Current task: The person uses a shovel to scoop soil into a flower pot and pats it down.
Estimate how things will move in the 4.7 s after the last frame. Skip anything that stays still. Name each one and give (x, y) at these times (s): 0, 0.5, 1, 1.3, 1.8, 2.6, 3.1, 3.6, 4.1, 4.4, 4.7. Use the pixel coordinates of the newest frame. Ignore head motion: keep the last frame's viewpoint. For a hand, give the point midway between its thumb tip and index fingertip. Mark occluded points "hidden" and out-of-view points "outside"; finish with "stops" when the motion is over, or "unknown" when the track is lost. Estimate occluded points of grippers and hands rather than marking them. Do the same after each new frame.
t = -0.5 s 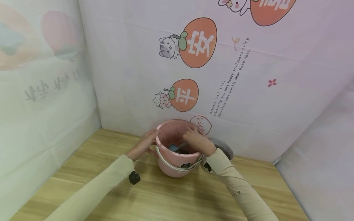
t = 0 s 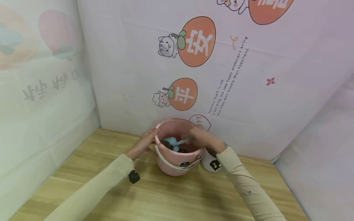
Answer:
small light blue shovel: (175, 144) (178, 140) (183, 136) (187, 135) (195, 129) (219, 127) (228, 135) (230, 142) (232, 139) (225, 147) (227, 149)
right hand: (188, 143) (190, 140) (196, 137) (199, 136) (209, 132) (232, 131) (241, 139) (243, 145) (250, 138) (241, 148) (242, 151)

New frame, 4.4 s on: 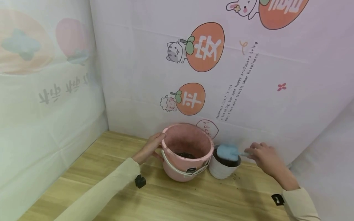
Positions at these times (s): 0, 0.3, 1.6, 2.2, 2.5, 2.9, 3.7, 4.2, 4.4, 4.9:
small light blue shovel: (233, 153) (235, 155) (232, 154) (233, 160) (239, 156) (242, 155) (231, 156) (234, 150) (236, 139) (224, 129)
right hand: (250, 154) (251, 158) (246, 162) (246, 161) (255, 156) (257, 158) (243, 161) (249, 155) (254, 143) (239, 133)

